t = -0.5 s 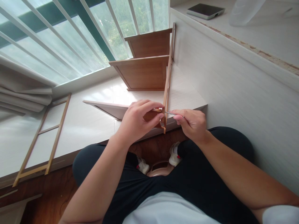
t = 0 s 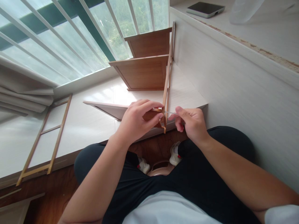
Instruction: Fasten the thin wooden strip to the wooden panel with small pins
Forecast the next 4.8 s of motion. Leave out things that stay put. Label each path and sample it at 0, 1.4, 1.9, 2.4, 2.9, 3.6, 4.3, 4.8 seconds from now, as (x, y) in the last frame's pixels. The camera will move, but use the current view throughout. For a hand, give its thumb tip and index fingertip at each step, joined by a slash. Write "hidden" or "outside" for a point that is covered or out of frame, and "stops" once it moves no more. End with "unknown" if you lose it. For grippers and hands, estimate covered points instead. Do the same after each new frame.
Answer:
right hand: (176, 106)/(171, 123) (175, 115)/(170, 113) (174, 116)/(169, 113) (177, 106)/(171, 123) (177, 106)/(178, 126) (177, 113)/(174, 120) (176, 114)/(173, 115) (175, 115)/(172, 115)

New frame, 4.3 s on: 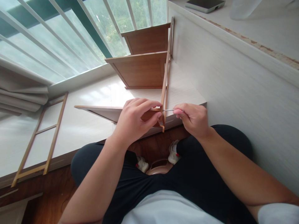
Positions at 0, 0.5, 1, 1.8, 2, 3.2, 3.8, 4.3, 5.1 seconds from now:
right hand: (175, 113)/(172, 114) (173, 114)/(171, 114) (175, 110)/(170, 120) (175, 105)/(178, 127) (175, 104)/(185, 122) (174, 112)/(176, 118) (173, 113)/(174, 116) (173, 113)/(174, 117) (172, 116)/(174, 118)

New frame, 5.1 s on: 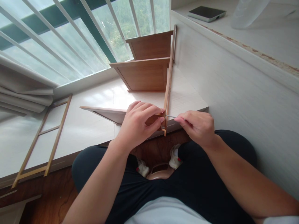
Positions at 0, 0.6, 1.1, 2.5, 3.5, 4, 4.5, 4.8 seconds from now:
left hand: (162, 118)/(163, 114) (162, 118)/(163, 115) (163, 118)/(163, 115) (157, 115)/(161, 115) stops
right hand: (175, 121)/(177, 123) (178, 116)/(175, 126) (177, 115)/(175, 128) (177, 115)/(179, 124) (177, 116)/(180, 126) (176, 115)/(180, 128) (175, 112)/(179, 129) (175, 116)/(180, 127)

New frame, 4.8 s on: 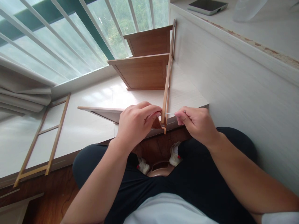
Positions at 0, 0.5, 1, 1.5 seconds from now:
right hand: (175, 113)/(180, 125) (176, 113)/(179, 124) (175, 108)/(176, 126) (176, 107)/(177, 126)

